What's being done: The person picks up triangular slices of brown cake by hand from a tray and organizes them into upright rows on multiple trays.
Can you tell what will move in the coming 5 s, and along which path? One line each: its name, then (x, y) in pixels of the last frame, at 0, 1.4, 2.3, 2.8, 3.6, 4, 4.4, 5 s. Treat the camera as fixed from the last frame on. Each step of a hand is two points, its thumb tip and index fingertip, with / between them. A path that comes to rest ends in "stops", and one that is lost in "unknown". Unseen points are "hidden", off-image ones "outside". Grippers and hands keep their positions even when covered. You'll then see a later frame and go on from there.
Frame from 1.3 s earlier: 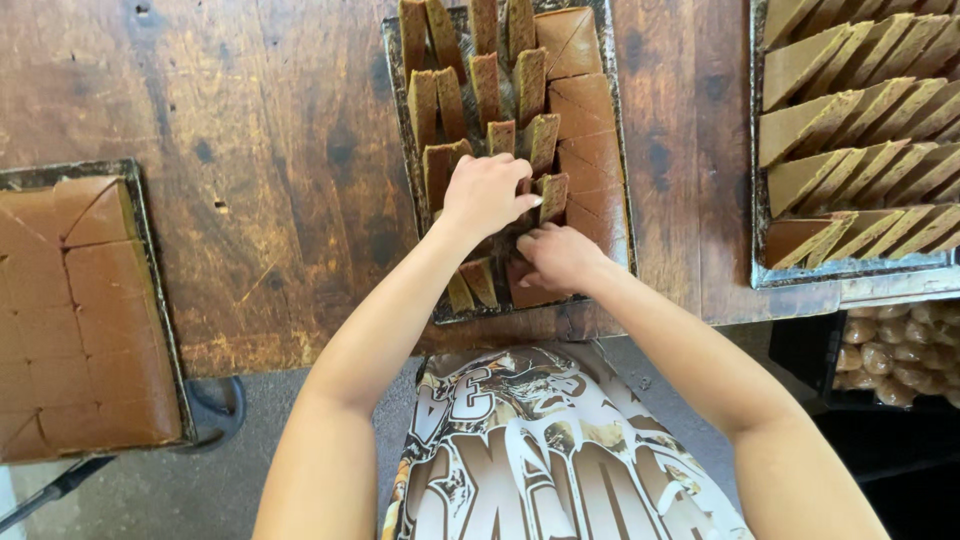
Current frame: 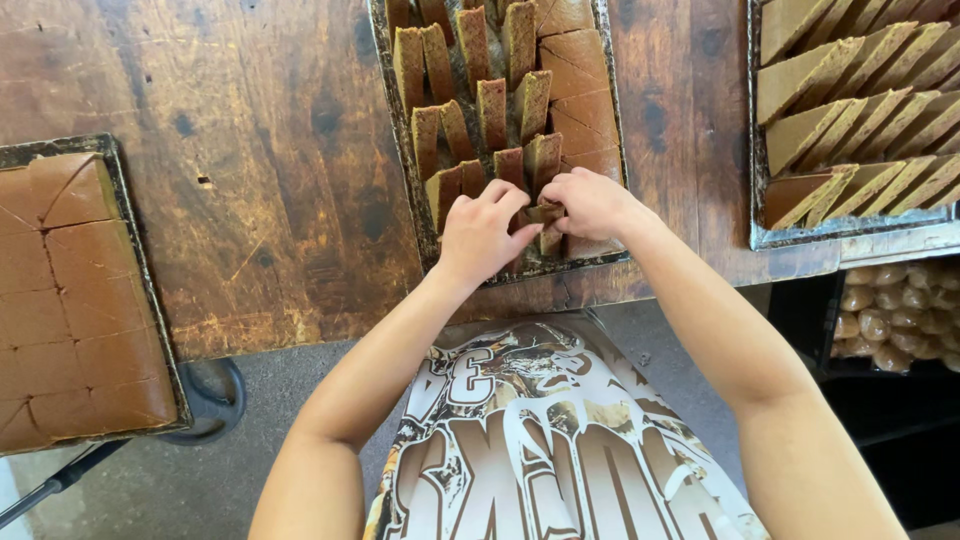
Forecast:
triangular brown cake slice: (522, 228) (516, 277) stops
triangular brown cake slice: (550, 228) (560, 260) stops
triangular brown cake slice: (555, 12) (558, 26) (531, 38) (555, 5) stops
triangular brown cake slice: (579, 18) (587, 0) (567, 11) outside stops
triangular brown cake slice: (567, 66) (567, 66) (578, 75) (583, 80) (592, 93) (592, 45) (570, 78) (595, 62)
triangular brown cake slice: (585, 54) (585, 54) (597, 72) (604, 82) (666, 71) (613, 67) (604, 74) (637, 57)
triangular brown cake slice: hidden hidden hidden hidden (568, 158) (568, 158) (568, 158) (601, 164)
triangular brown cake slice: hidden hidden hidden hidden (598, 145) (598, 145) (598, 145) (683, 149)
left hand: (535, 233)/(528, 199) (556, 42)/outside (532, 37)/outside (572, 93)/(569, 80) (611, 96)/(595, 55) (611, 72)/(610, 34) (573, 87)/(567, 53) (616, 173)/(609, 145)
right hand: (560, 228)/(544, 201) (561, 43)/(585, 22) (565, 61)/(577, 53) (584, 108)/(603, 91) (696, 81)/(684, 80) (606, 88)/(613, 100) (582, 118)/(614, 77) (678, 159)/(690, 156)

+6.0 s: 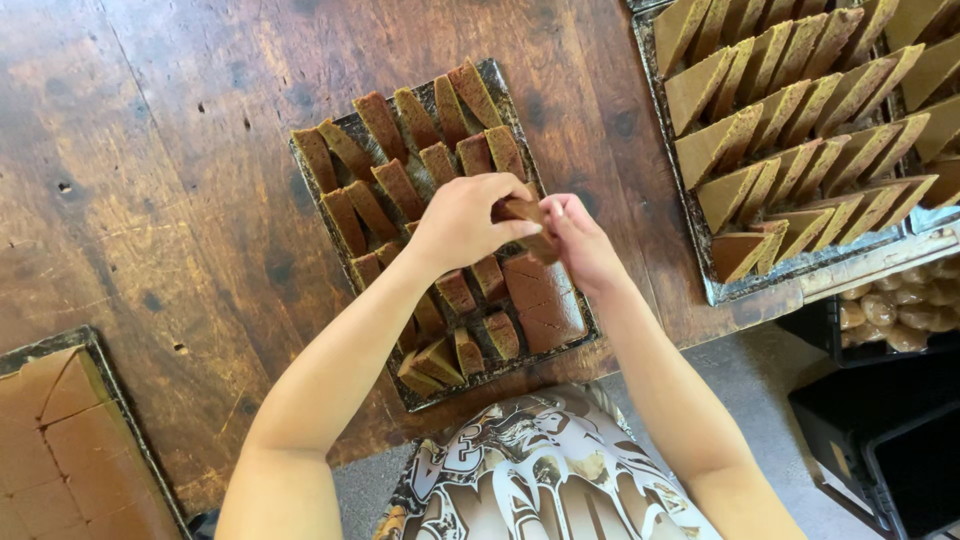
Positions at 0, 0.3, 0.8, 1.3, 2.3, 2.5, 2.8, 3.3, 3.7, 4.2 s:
triangular brown cake slice: (533, 231) (545, 197) stops
triangular brown cake slice: (523, 282) (523, 282) (558, 285) (548, 256) (528, 253) (541, 246) stops
triangular brown cake slice: (549, 273) (547, 267) (604, 288) (620, 272) (564, 233) stops
triangular brown cake slice: (540, 330) (540, 330) (540, 330) (540, 330) (540, 330) (540, 330) (561, 313) (569, 290) (553, 294) (538, 292)
triangular brown cake slice: (564, 318) (564, 318) (564, 318) (564, 318) (566, 308) (567, 306) (567, 295) (634, 262) (584, 288) (564, 281)
left hand: (534, 235)/(527, 198) (518, 213)/(504, 194) (562, 293)/(564, 264) (564, 249)/(572, 208) (533, 256)/(523, 231) (545, 265)/(542, 239) (567, 340)/(563, 337) (596, 285)/(582, 242) (598, 306)/(595, 272) (539, 304)/(534, 281)
right hand: (556, 205)/(544, 207) (542, 271)/(559, 250) (624, 294)/(626, 284) (642, 277)/(651, 268) (559, 314)/(568, 280) (562, 314)/(577, 281) (567, 310)/(583, 290) (666, 263)/(677, 258) (609, 270)/(601, 269) (571, 303)/(570, 259)

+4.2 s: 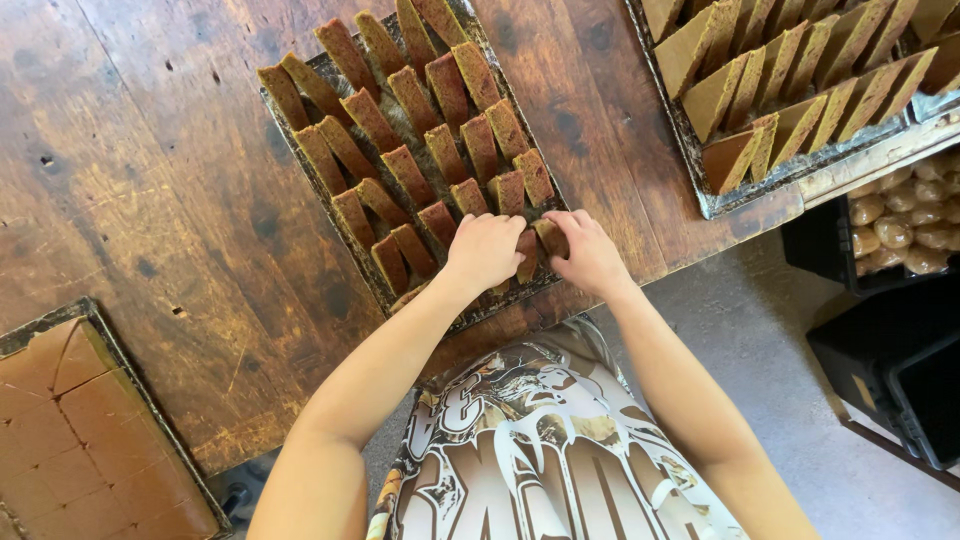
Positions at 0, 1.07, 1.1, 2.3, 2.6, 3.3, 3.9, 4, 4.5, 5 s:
metal baking tray of cake slices: (425, 153) (425, 153) (425, 153) (336, 78) outside outside outside stops
triangular brown cake slice: (525, 252) outside stops
triangular brown cake slice: (550, 239) outside stops
left hand: (521, 261)/(514, 237) (317, 400)/(308, 414) (328, 403)/(320, 419) (346, 261)/(380, 277) (312, 187)/(350, 211) (297, 30)/(341, 74) (313, 50)/(355, 77) (327, 98)/(364, 116) (389, 318)/(405, 315) (481, 450)/(488, 438)
right hand: (555, 258)/(550, 212) outside outside (502, 219)/(494, 222) (478, 153)/(468, 159) outside (500, 11)/(483, 12) (526, 62)/(507, 70) (499, 343)/(494, 365) (568, 481)/(552, 490)

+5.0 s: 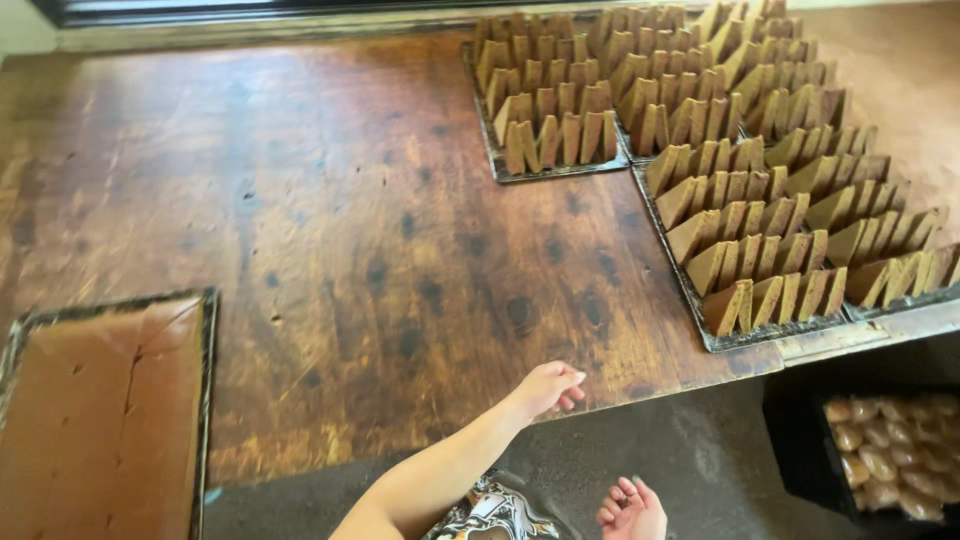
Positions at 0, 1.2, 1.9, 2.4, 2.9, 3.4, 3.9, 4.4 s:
metal baking tray of cake slices: (105, 423) (105, 423) (105, 423) (307, 359) (290, 366) (333, 381) (461, 348) (565, 309)
left hand: (579, 377)/(579, 382) (253, 458)/(251, 462) (113, 402)/(108, 391) (138, 386)/(137, 402) (141, 382)/(144, 403) (205, 398)/(218, 415) (378, 355)/(386, 377) (522, 279)/(500, 303)
right hand: (638, 471)/(623, 480) (439, 435)/(424, 423) (333, 516)/(334, 511) (292, 513)/(300, 499) (282, 504)/(289, 487) (371, 507)/(373, 483) (551, 458)/(546, 446) (649, 397)/(649, 403)

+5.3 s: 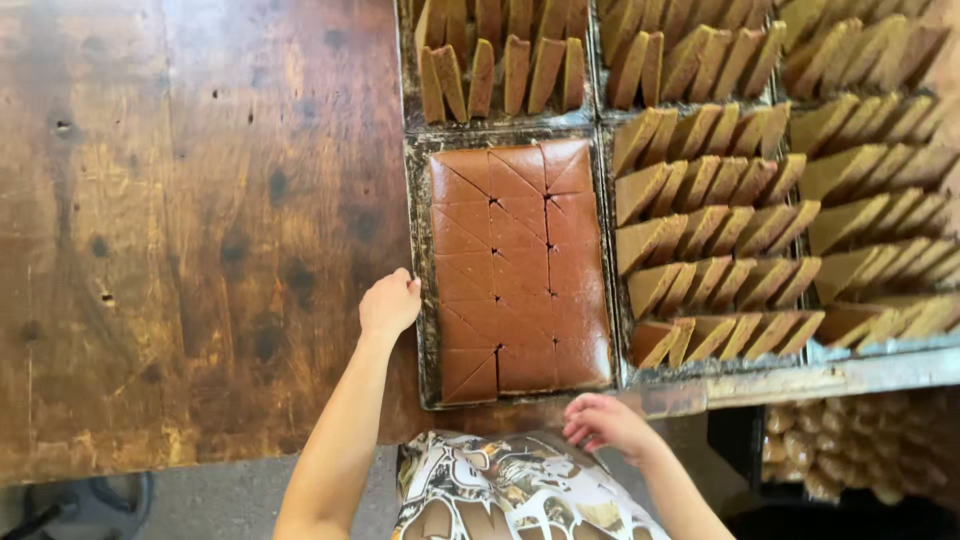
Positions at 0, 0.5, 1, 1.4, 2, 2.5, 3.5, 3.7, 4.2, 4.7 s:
triangular brown cake slice: (453, 183) (453, 183) (433, 172) (445, 188) (421, 163) (441, 150) (435, 165) stops
triangular brown cake slice: (471, 165) (475, 194) (460, 168) (479, 164) (468, 172) (469, 160) (460, 160) stops
triangular brown cake slice: (451, 235) (451, 235) (451, 235) (451, 235) (451, 235) (451, 235) (447, 228) (448, 227) (432, 245) (440, 218)
left hand: (417, 280)/(406, 288) (430, 218)/(420, 198) (450, 188)/(434, 169) (444, 211)/(424, 209) (448, 186)/(423, 156) (450, 185)/(433, 141) (466, 244)/(447, 227) (471, 245)/(444, 225) (420, 257)/(413, 261) (447, 243)/(433, 208)
right hand: (576, 416)/(571, 416) (452, 206)/(453, 183) (445, 178)/(448, 163) (478, 164)/(478, 142) (464, 176)/(464, 151) (465, 174)/(463, 145) (463, 241)/(460, 210) (472, 238)/(463, 219) (482, 221)/(476, 193) (477, 227)/(467, 204)

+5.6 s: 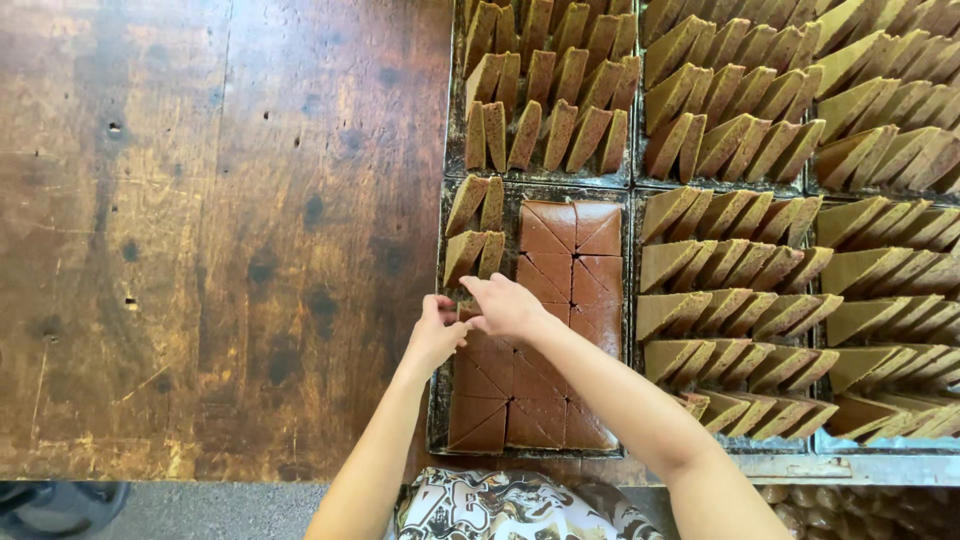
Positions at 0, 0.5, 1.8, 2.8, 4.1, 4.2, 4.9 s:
triangular brown cake slice: (462, 316) (471, 334) (467, 302) (449, 318) stops
triangular brown cake slice: (471, 381) (471, 381) (471, 381) (449, 373) (454, 361) stops
triangular brown cake slice: (470, 415) (470, 415) (470, 415) (470, 415) (505, 367) (526, 362) (485, 397)
triangular brown cake slice: (487, 436) (487, 436) (487, 436) (487, 436) (481, 433) (486, 428) (461, 408)
left hand: (469, 323)/(450, 306) (455, 333)/(440, 329) (465, 320)/(459, 276) (448, 362)/(438, 356) (489, 439)/(465, 417) (499, 438)/(477, 418) (465, 405)/(466, 371)
right hand: (472, 325)/(470, 293) (495, 302)/(489, 276) (498, 308)/(498, 275) (504, 348)/(501, 321) (522, 372)/(528, 341) (535, 361)/(540, 334) (486, 409)/(484, 373)

